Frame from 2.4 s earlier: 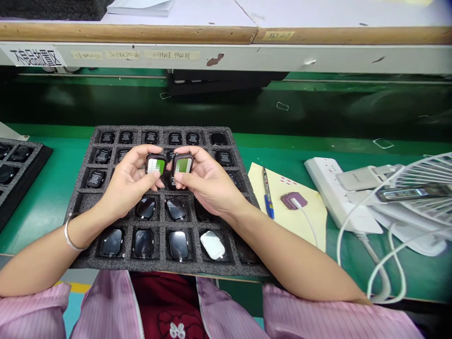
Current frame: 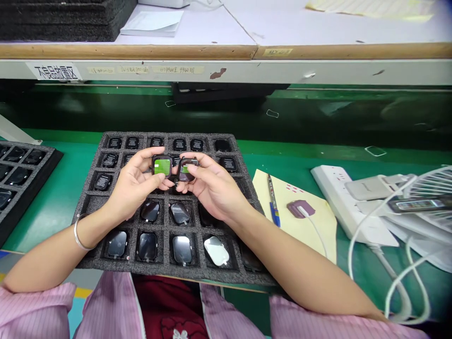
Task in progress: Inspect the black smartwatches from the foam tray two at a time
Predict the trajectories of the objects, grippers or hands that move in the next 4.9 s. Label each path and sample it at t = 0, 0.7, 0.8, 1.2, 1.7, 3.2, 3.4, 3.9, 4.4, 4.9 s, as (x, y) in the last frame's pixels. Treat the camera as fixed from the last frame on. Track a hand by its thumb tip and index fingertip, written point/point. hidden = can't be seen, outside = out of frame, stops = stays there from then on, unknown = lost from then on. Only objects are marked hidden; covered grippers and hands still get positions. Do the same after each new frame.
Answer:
black smartwatch: (162, 167) (161, 169) (162, 170) (156, 168) (85, 212) hidden hidden hidden (98, 207) (98, 207)
black smartwatch: (188, 169) (188, 170) (188, 171) (182, 169) (140, 200) (119, 215) (119, 215) (119, 215) hidden hidden
black smartwatch: (150, 211) (150, 211) (150, 211) (150, 211) hidden (120, 183) (109, 189) (123, 180) (162, 186) (160, 186)
black smartwatch: (180, 213) (180, 213) (180, 213) (180, 213) hidden (184, 199) (183, 201) (183, 200) (182, 192) (182, 195)
left hand: (171, 177)/(163, 150) (159, 164)/(162, 152) (159, 164)/(162, 155) (170, 181)/(161, 155) (100, 218)/(99, 195) (142, 187)/(137, 176) (122, 192)/(115, 188) (145, 189)/(134, 181) (168, 193)/(169, 178) (167, 194)/(168, 176)
right hand: (182, 168)/(182, 158) (183, 167)/(181, 158) (181, 167)/(182, 160) (189, 173)/(177, 157) (140, 213)/(133, 190) (183, 186)/(180, 185) (183, 186)/(180, 187) (184, 186)/(176, 186) (189, 197)/(177, 176) (191, 201)/(176, 181)

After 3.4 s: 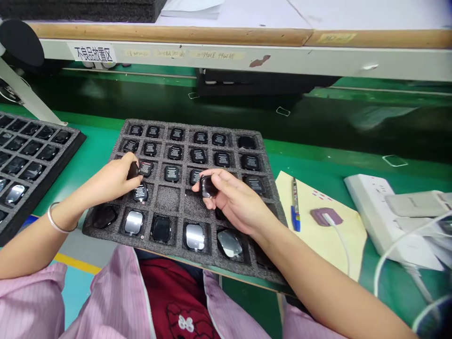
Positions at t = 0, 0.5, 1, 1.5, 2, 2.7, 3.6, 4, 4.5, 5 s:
black smartwatch: (133, 169) (150, 160) (181, 174) (180, 174) (180, 177) (180, 177) (180, 177) (180, 177) (180, 178) (185, 172)
black smartwatch: (208, 186) (207, 186) (207, 178) (207, 181) (209, 186) (213, 186) (215, 186) (214, 188) (215, 187) (214, 176)
left hand: (143, 175)/(136, 171) (169, 173)/(157, 164) (188, 180)/(190, 166) (188, 181)/(190, 164) (189, 182)/(191, 165) (189, 183)/(193, 167) (186, 185)/(192, 166) (188, 185)/(193, 166) (188, 185)/(193, 166) (201, 174)/(191, 157)
right hand: (208, 172)/(201, 176) (209, 173)/(198, 174) (214, 183)/(201, 164) (216, 187)/(200, 168) (219, 190)/(200, 174) (223, 191)/(203, 173) (225, 192)/(206, 174) (225, 192)/(206, 175) (225, 192)/(208, 174) (219, 175)/(207, 161)

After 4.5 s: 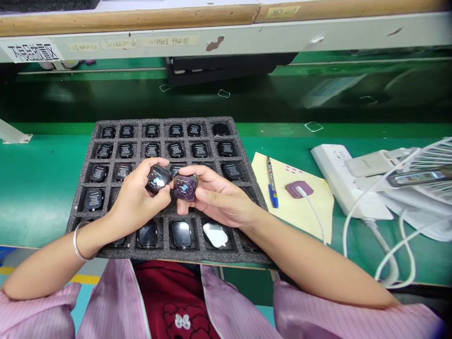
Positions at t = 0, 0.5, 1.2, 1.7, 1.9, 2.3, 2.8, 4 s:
black smartwatch: (157, 179) (160, 172) (165, 175) (167, 176) (166, 176) (165, 176) (166, 173) (169, 180)
black smartwatch: (185, 187) (185, 174) (188, 175) (189, 176) (189, 176) (188, 178) (190, 174) (191, 179)
left hand: (165, 187)/(167, 165) (173, 174)/(164, 156) (170, 165)/(168, 162) (171, 184)/(168, 165) (172, 184)/(168, 166) (173, 183)/(167, 168) (171, 189)/(166, 162) (171, 182)/(169, 169)
right hand: (194, 192)/(179, 173) (190, 173)/(179, 158) (184, 182)/(181, 163) (182, 182)/(181, 166) (184, 186)/(182, 166) (183, 186)/(180, 167) (187, 187)/(184, 160) (187, 189)/(183, 169)

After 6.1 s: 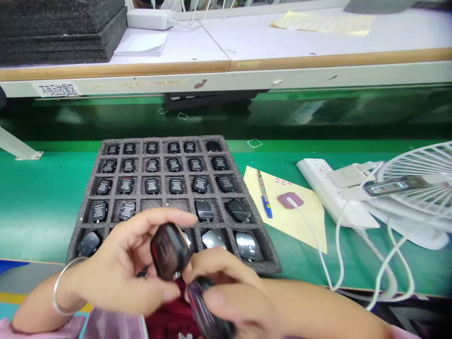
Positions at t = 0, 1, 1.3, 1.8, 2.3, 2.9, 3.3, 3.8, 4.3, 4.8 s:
black smartwatch: (170, 250) (159, 154) (159, 154) (162, 167) (158, 170) (159, 169) (157, 171) (158, 169) (158, 168) (162, 170)
black smartwatch: (208, 309) (197, 158) (186, 159) (182, 169) (178, 168) (177, 168) (176, 169) (177, 169) (176, 168) (180, 170)
left hand: (190, 302)/(193, 222) (184, 170)/(166, 138) (172, 167)/(162, 143) (170, 176)/(162, 152) (162, 182)/(160, 162) (166, 180)/(160, 161) (165, 181)/(159, 161) (164, 181)/(159, 161) (168, 180)/(161, 160) (163, 177)/(162, 163)
right hand: outside/(195, 296) (212, 166)/(175, 141) (185, 168)/(176, 149) (182, 178)/(177, 158) (178, 178)/(173, 159) (176, 177)/(172, 159) (174, 178)/(170, 160) (175, 179)/(172, 161) stops

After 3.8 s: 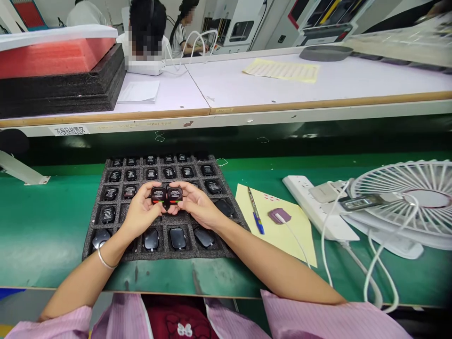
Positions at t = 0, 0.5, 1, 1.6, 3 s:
left hand: (164, 206)/(159, 187) (167, 205)/(160, 187) (163, 204)/(162, 189) (163, 202)/(163, 191) (160, 199)/(158, 174)
right hand: (173, 205)/(170, 187) (173, 204)/(169, 186) (173, 202)/(171, 188) (172, 202)/(171, 190) (180, 191)/(172, 180)

